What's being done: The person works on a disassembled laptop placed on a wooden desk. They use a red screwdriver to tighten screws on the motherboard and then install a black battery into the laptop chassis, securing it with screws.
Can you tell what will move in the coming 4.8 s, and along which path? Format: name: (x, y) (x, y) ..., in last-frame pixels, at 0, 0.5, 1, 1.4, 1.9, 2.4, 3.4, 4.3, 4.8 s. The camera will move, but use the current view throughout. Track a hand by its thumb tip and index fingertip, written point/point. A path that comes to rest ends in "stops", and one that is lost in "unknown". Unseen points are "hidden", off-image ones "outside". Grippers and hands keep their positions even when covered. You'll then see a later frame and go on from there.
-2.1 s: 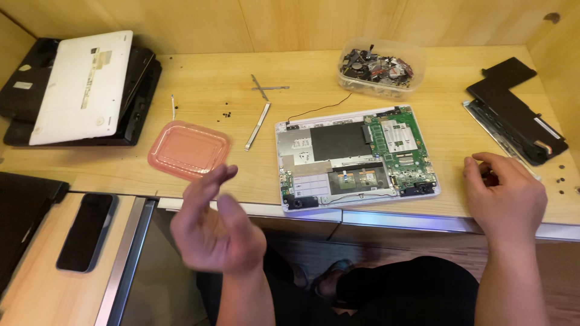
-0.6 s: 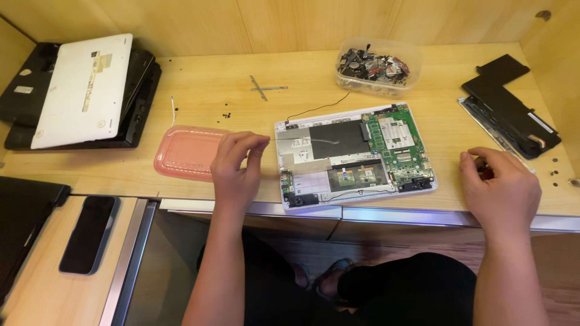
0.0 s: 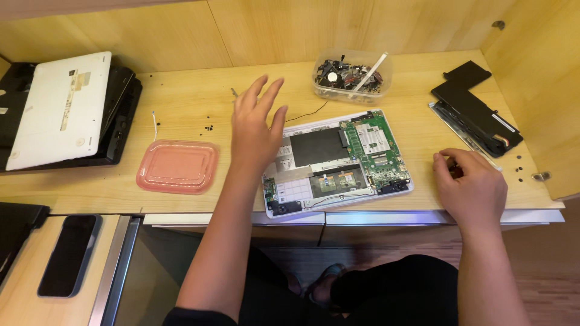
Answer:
pink plastic lid: (178, 167) (152, 173) (146, 170) (149, 174) stops
thin white ribbon cable with blue tip: (155, 126) (155, 126) (155, 126) (165, 121) (178, 106) (254, 141) hidden (228, 158) (228, 158)
left hand: (283, 107)/(281, 81) (181, 192)/(171, 184) (158, 172)/(147, 153) (165, 124)/(165, 125) (172, 96)/(181, 102) (249, 132)/(248, 129) (237, 158)/(236, 149) (274, 191)/(272, 188) (262, 180)/(267, 180)
right hand: (443, 157)/(440, 158) (442, 156)/(442, 155) (441, 155)/(443, 154) (443, 154)/(445, 154) (440, 154)/(442, 153) (442, 157)/(441, 157) (441, 157)/(442, 158) (441, 158)/(442, 158) (488, 153)/(501, 150)

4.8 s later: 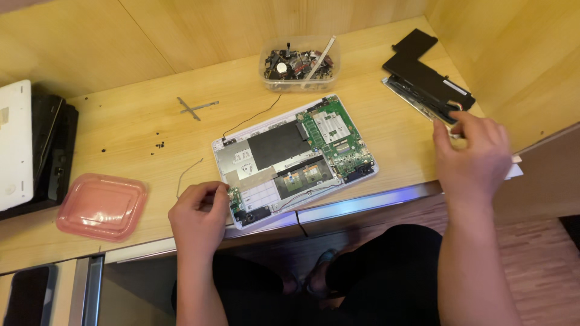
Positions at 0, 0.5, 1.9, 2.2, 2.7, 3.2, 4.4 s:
wide silver ribbon cable with blue ends: (418, 104) (407, 102) (287, 176) (286, 175) (295, 171) (291, 170) (298, 176)
left hand: (221, 191)/(226, 190) (212, 182)/(212, 180) (202, 188)/(210, 183) (220, 204)/(230, 192) (221, 207)/(232, 190) (230, 216)/(238, 198) (215, 211)/(221, 190)
right hand: (441, 120)/(452, 116) (439, 123)/(443, 114) (317, 160)/(312, 166) (324, 155)/(313, 161) (328, 146)/(319, 155) (329, 146)/(318, 152) (269, 193)/(260, 187)

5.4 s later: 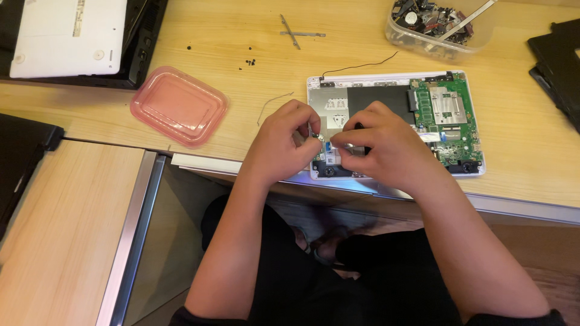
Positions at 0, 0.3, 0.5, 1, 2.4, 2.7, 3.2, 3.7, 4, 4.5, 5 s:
left hand: (312, 141)/(316, 135) (308, 142)/(315, 135) (307, 141)/(314, 136) (308, 141)/(315, 135) (309, 165)/(314, 143) (318, 171)/(313, 148) (322, 182)/(324, 145) (348, 158)/(339, 127) (424, 153)/(436, 132) (432, 142)/(434, 136) (430, 137)/(434, 126)
right hand: (341, 150)/(334, 147) (336, 149)/(330, 146) (337, 150)/(331, 143) (335, 148)/(328, 143) (324, 150)/(327, 143) (324, 149)/(325, 144) (328, 150)/(325, 141) (480, 128)/(470, 111) (476, 142)/(477, 120) (459, 155)/(453, 133) (448, 161)/(437, 142)

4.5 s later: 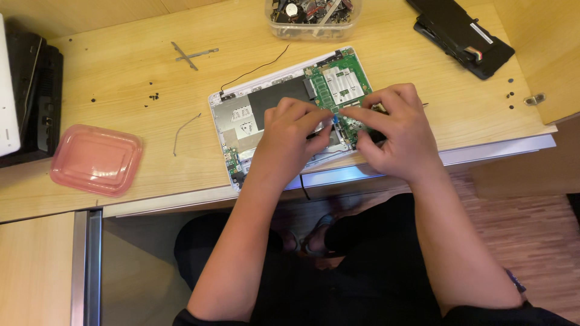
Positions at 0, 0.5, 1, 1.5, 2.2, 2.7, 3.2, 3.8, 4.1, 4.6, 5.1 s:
red screwdriver: hidden (382, 114) (379, 146) (348, 155) (346, 156) (377, 150) (374, 145) (422, 102) (428, 103) (403, 103) (397, 96)
left hand: (331, 126)/(330, 121) (327, 123)/(324, 112) (323, 119)/(321, 107) (325, 121)/(322, 108) (327, 122)/(322, 110) (333, 134)/(330, 125) (331, 136)/(330, 127) (330, 136)/(328, 128) (324, 140)/(331, 128) (330, 135)/(330, 124) (332, 137)/(326, 128)
right hand: (360, 131)/(346, 113) (356, 138)/(340, 124) (360, 143)/(366, 136) (334, 160)/(340, 156) (332, 159)/(339, 159) (363, 152)/(372, 149) (364, 151)/(367, 145) (420, 98)/(417, 100) (429, 99)/(426, 102) (411, 99)/(405, 101) (414, 81)/(400, 85)

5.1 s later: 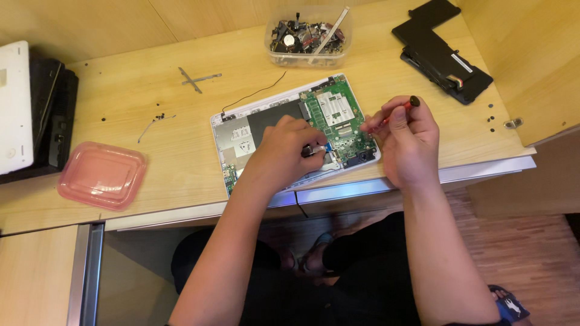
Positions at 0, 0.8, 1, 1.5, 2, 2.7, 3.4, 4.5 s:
red screwdriver: (385, 119) (384, 117) (384, 116) (385, 115) (375, 121) (367, 124) (366, 125) (375, 119)
right hand: (399, 106)/(388, 109) (396, 105)/(382, 103) (395, 105)/(382, 103) (395, 105)/(381, 103) (379, 116)/(380, 115) (364, 119)/(372, 117) (363, 120)/(370, 118) (377, 111)/(382, 112)

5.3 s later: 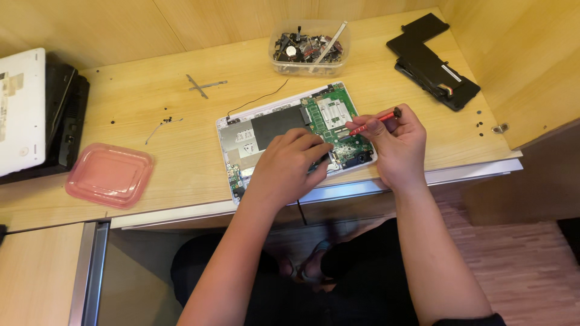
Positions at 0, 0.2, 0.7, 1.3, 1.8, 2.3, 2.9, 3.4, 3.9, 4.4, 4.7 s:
small gray metal strip: (209, 85) (209, 85) (209, 85) (209, 85) (209, 85) (209, 85) (208, 98) stops
thin black wire: (259, 97) (259, 97) (259, 97) (259, 97) (259, 97) (259, 97) (259, 97) (247, 115) (238, 139) hidden hidden
left hand: (328, 161)/(329, 149) (288, 158)/(291, 135) (254, 187)/(251, 168) (242, 180)/(236, 156) (231, 168)/(226, 147) (198, 127)/(203, 116) (192, 98)/(207, 84) (232, 117)/(233, 117) (212, 129)/(232, 124) (191, 138)/(210, 119) (202, 151)/(210, 127)

